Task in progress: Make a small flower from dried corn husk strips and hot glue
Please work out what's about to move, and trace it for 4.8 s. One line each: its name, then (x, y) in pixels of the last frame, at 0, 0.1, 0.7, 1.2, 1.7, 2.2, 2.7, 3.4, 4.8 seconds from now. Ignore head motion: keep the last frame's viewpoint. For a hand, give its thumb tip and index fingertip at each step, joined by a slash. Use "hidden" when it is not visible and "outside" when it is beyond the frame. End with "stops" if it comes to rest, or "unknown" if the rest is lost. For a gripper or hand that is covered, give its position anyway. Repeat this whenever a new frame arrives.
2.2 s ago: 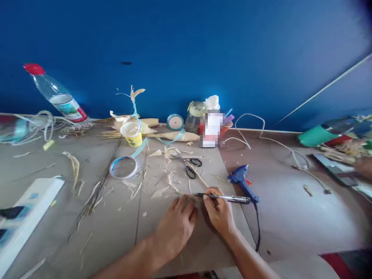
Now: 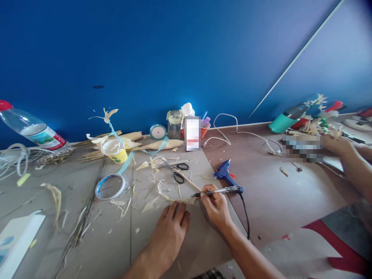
black and clear pen: (216, 191) (216, 192) (215, 192) (216, 191) (224, 196) (210, 200) (208, 199) (210, 199) (217, 195)
right hand: (203, 194)/(203, 197) (202, 195)/(202, 196) (202, 195)/(202, 197) (204, 194)/(204, 196) (207, 195)/(207, 198) (196, 200)/(195, 202) (195, 201)/(194, 202) (196, 200)/(196, 202) (201, 197)/(201, 200)

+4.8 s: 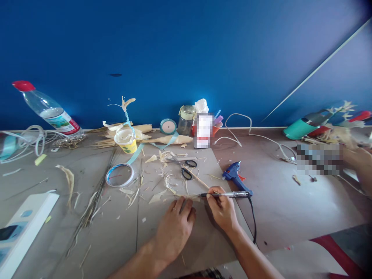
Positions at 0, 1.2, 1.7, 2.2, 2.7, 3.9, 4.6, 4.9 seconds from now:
black and clear pen: (226, 195) (228, 192) (229, 191) (234, 191) (222, 196) (217, 197) (219, 198) (221, 197)
right hand: (209, 195)/(209, 198) (213, 193)/(214, 196) (214, 192)/(214, 195) (219, 190)/(219, 192) (206, 196)/(206, 199) (202, 197)/(202, 200) (204, 197)/(203, 200) (206, 197)/(205, 200)

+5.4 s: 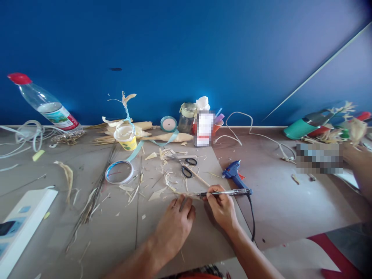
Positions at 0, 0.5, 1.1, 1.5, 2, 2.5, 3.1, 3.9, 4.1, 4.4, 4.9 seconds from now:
black and clear pen: (224, 193) (226, 191) (222, 194) (218, 195) (218, 195) (217, 195) (221, 194) (216, 195) (216, 196) (217, 195) (221, 196)
right hand: (208, 194)/(209, 196) (211, 193)/(211, 195) (208, 195)/(208, 196) (202, 196)/(202, 199) (202, 195)/(203, 197) (202, 196)/(201, 197) (204, 194)/(205, 196) (201, 196)/(201, 198) (202, 196)/(201, 198) (203, 196)/(202, 198) (206, 196)/(205, 198)

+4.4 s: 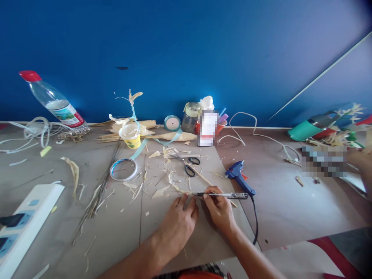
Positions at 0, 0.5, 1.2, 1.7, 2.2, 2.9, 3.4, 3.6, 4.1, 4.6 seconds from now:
black and clear pen: (220, 195) (224, 195) (228, 192) (230, 192) (222, 194) (220, 194) (231, 200) (221, 201) (222, 206) (235, 202)
small corn husk piece: (194, 196) (194, 196) (196, 196) (196, 196) (195, 196) (194, 196) (196, 195) (196, 196) (197, 193) (197, 184)
left hand: (194, 218)/(198, 206) (193, 218)/(197, 206) (193, 217)/(197, 206) (194, 216)/(197, 207) (192, 216)/(197, 207) (193, 216)/(197, 206) (192, 216)/(197, 208) (192, 216)/(198, 207) (195, 213)/(199, 211) (183, 194)/(186, 195)
right hand: (206, 195)/(205, 197) (209, 195)/(209, 197) (212, 193)/(213, 197) (216, 194)/(216, 196) (206, 194)/(206, 196) (205, 195)/(204, 197) (217, 188)/(214, 181) (211, 188)/(205, 182) (208, 191)/(203, 186) (207, 184)/(208, 177)

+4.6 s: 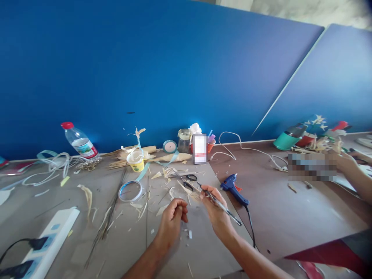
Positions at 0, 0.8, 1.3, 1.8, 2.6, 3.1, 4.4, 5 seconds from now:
black and clear pen: (220, 205) (188, 208) (190, 222) (186, 203) stops
small corn husk piece: (194, 196) (168, 195) (168, 189) (177, 194) (166, 191) (162, 190) (153, 188) (153, 188)
black-handled scissors: (186, 180) (186, 180) (186, 180) (186, 180) (186, 180) (188, 182) (194, 168) (205, 147)
long wooden stick: (196, 190) (196, 190) (196, 190) (196, 190) (196, 190) hidden (207, 191) (200, 186)
left hand: (182, 206)/(186, 207) (168, 193)/(170, 198) (169, 192)/(170, 195) (176, 197)/(176, 200) (169, 192)/(169, 190) (159, 187)/(158, 191) (150, 186)/(154, 192) (148, 187)/(153, 192)
right hand: (201, 194)/(202, 190) (184, 193)/(180, 186) (193, 203)/(181, 200) (178, 184)/(179, 186) (176, 186)/(177, 188) (189, 174)/(188, 174) (194, 164)/(191, 162) (204, 148)/(203, 138)

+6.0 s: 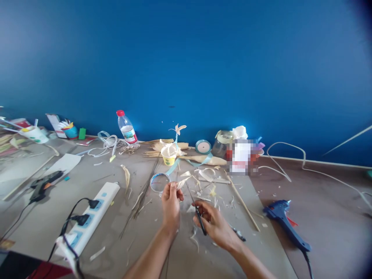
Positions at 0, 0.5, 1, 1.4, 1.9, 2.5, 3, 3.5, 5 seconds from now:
small corn husk piece: (181, 184) (187, 190) (193, 192) (192, 193) (193, 193) (189, 190) (204, 198) (202, 197) (191, 192)
black-handled scissors: (197, 210) (199, 211) (202, 210) (202, 210) (202, 209) (205, 208) (215, 199) (217, 201) (204, 214)
left hand: (175, 183)/(178, 190) (182, 186)/(185, 194) (189, 190)/(191, 196) (189, 191)/(191, 197) (189, 191)/(191, 199) (187, 187)/(188, 191) (203, 202)/(203, 199) (205, 200)/(205, 206) (193, 193)/(193, 199)
right hand: (195, 217)/(192, 208) (195, 216)/(192, 206) (199, 213)/(195, 201) (199, 212)/(195, 202) (199, 211)/(195, 203) (201, 212)/(199, 203) (209, 201)/(211, 193) (210, 199)/(215, 193) (200, 219)/(199, 214)

